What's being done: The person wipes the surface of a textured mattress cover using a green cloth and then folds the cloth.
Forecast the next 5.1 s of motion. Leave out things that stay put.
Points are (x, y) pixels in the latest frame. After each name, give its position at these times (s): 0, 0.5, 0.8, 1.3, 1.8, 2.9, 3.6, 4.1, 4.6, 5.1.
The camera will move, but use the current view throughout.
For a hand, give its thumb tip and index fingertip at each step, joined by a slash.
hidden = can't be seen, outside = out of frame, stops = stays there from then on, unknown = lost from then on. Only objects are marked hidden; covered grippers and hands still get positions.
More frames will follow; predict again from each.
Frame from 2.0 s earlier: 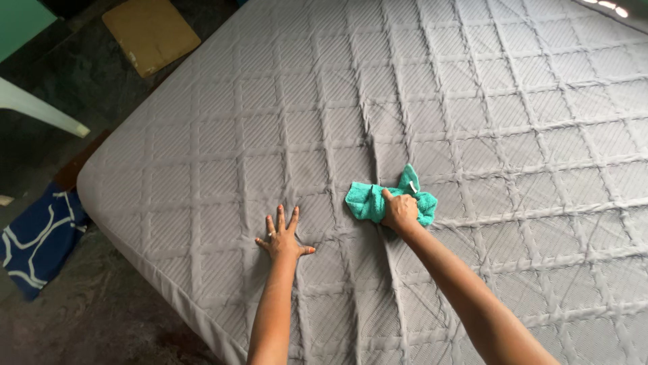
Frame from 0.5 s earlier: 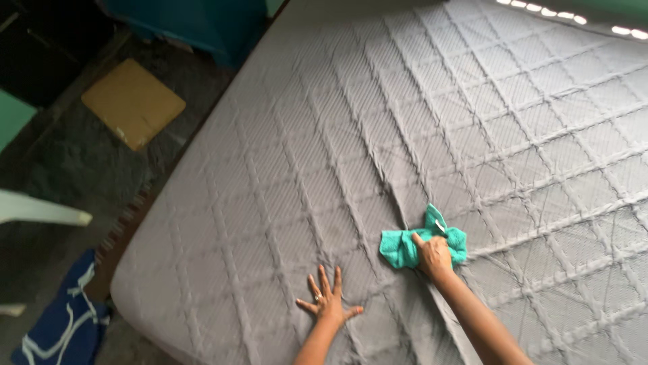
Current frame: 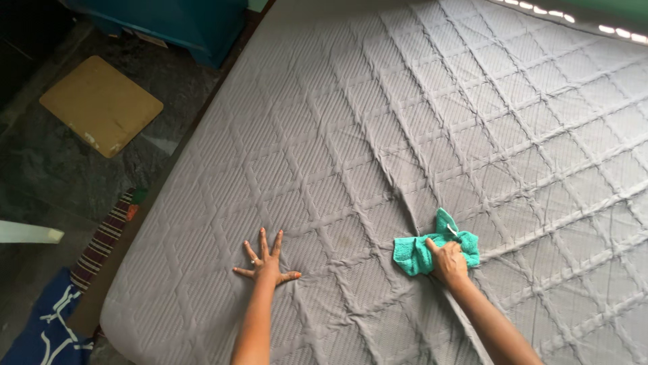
green cloth: (436, 249) (403, 255) (306, 236) (301, 236) (303, 234) (286, 238) (289, 239) (290, 240) (296, 240) (296, 242)
left hand: (300, 280)/(278, 232) (294, 281)/(274, 231) (287, 285)/(273, 234) (215, 230)/(205, 181) (215, 222)/(207, 173) (208, 204)/(221, 159) (210, 203)/(223, 159) (212, 203)/(225, 161) (210, 200)/(223, 157) (215, 197)/(222, 158)
right hand: (432, 255)/(427, 237) (385, 255)/(405, 239) (286, 242)/(301, 226) (278, 240)/(293, 226) (285, 234)/(295, 225) (271, 235)/(284, 227) (274, 234)/(289, 226) (274, 234)/(289, 227) (278, 234)/(294, 227) (276, 235)/(295, 228)

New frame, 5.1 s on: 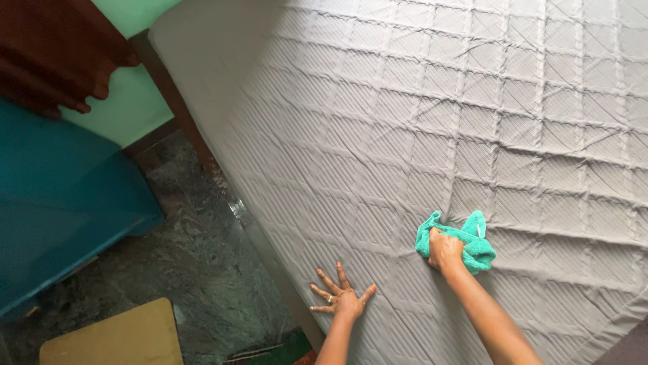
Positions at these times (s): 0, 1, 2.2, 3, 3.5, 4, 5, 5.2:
green cloth: (456, 241) (455, 241) (403, 137) (303, 129) (351, 100) (390, 104) (335, 67) (337, 62)
left hand: (377, 289)/(335, 262) (352, 236)/(330, 192) (350, 235)/(328, 194) (352, 229)/(330, 190) (294, 149)/(286, 130) (284, 134)/(279, 112) (257, 87)/(250, 70) (250, 77)/(241, 60)
right hand: (436, 255)/(440, 235) (433, 258)/(439, 232) (361, 163)/(374, 134) (281, 143)/(284, 134) (364, 104)/(371, 103) (386, 100)/(401, 93) (312, 89)/(342, 63) (315, 86)/(335, 64)

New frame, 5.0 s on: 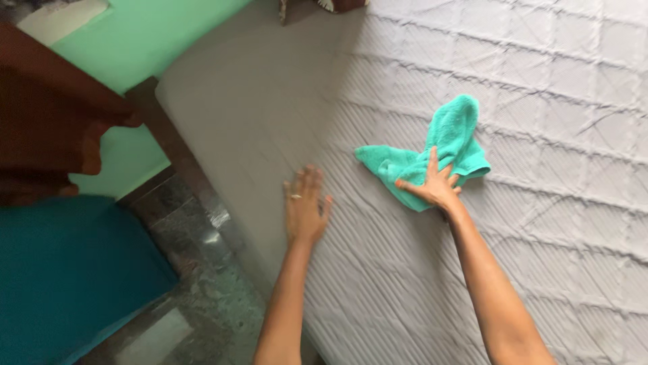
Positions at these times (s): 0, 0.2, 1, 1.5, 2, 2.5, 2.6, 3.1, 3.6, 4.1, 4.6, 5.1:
green cloth: (430, 157) (434, 152) (196, 148) (482, 71) (143, 180) (401, 55) (405, 58) (401, 59) (401, 63) (234, 188) (511, 131) (443, 5)
left hand: (330, 197)/(319, 172) (319, 180)/(304, 155) (315, 184)/(307, 168) (314, 181)/(302, 157) (315, 181)/(305, 157) (314, 181)/(303, 156) (314, 182)/(302, 157) (315, 181)/(304, 156) (317, 183)/(306, 157) (300, 173)/(277, 147) (348, 110)/(342, 81) (347, 114)/(343, 89)
right hand: (399, 187)/(437, 148) (402, 181)/(429, 153) (228, 177)/(226, 143) (458, 69)/(492, 55) (167, 187)/(147, 160) (374, 73)/(397, 46) (371, 85)/(396, 57) (369, 94)/(390, 61) (372, 92)/(388, 62) (277, 188)/(260, 166) (466, 139)/(501, 123) (424, 12)/outside

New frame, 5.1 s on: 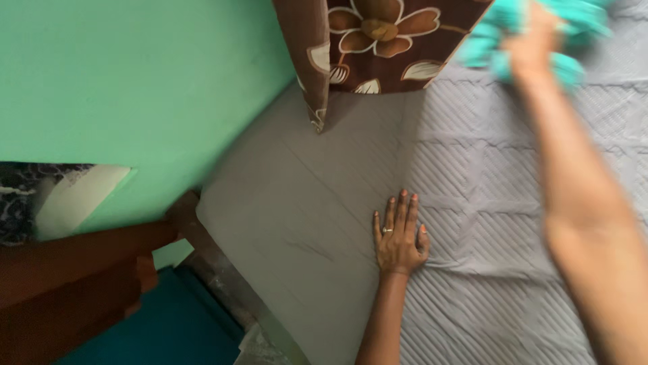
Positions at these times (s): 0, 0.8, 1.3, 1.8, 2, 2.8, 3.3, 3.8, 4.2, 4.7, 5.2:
green cloth: (537, 35) (205, 228) (286, 355) outside outside outside outside outside outside outside outside
left hand: (422, 226)/(414, 196) (425, 271)/(416, 243) outside outside outside outside outside outside outside outside outside
right hand: (506, 46)/(523, 21) (222, 272)/(199, 260) outside outside outside outside outside outside outside outside outside

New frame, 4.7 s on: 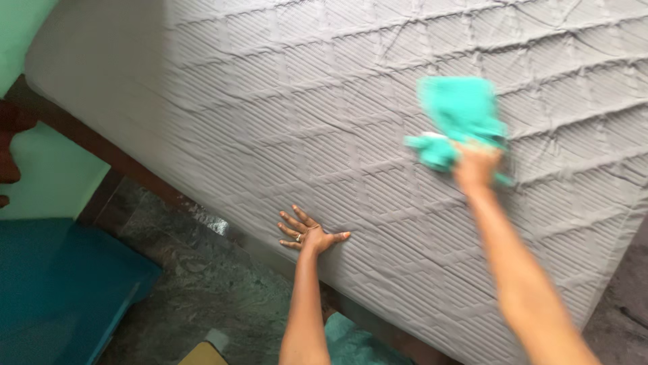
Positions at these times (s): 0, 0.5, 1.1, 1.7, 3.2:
green cloth: (461, 124) outside (246, 176) outside outside
left hand: (350, 233)/(290, 208) (350, 233)/(290, 207) (349, 231)/(292, 208) (342, 242)/(295, 206) outside
right hand: (458, 156)/(451, 142) (609, 210)/(614, 196) (277, 194)/(256, 196) outside (615, 349)/outside

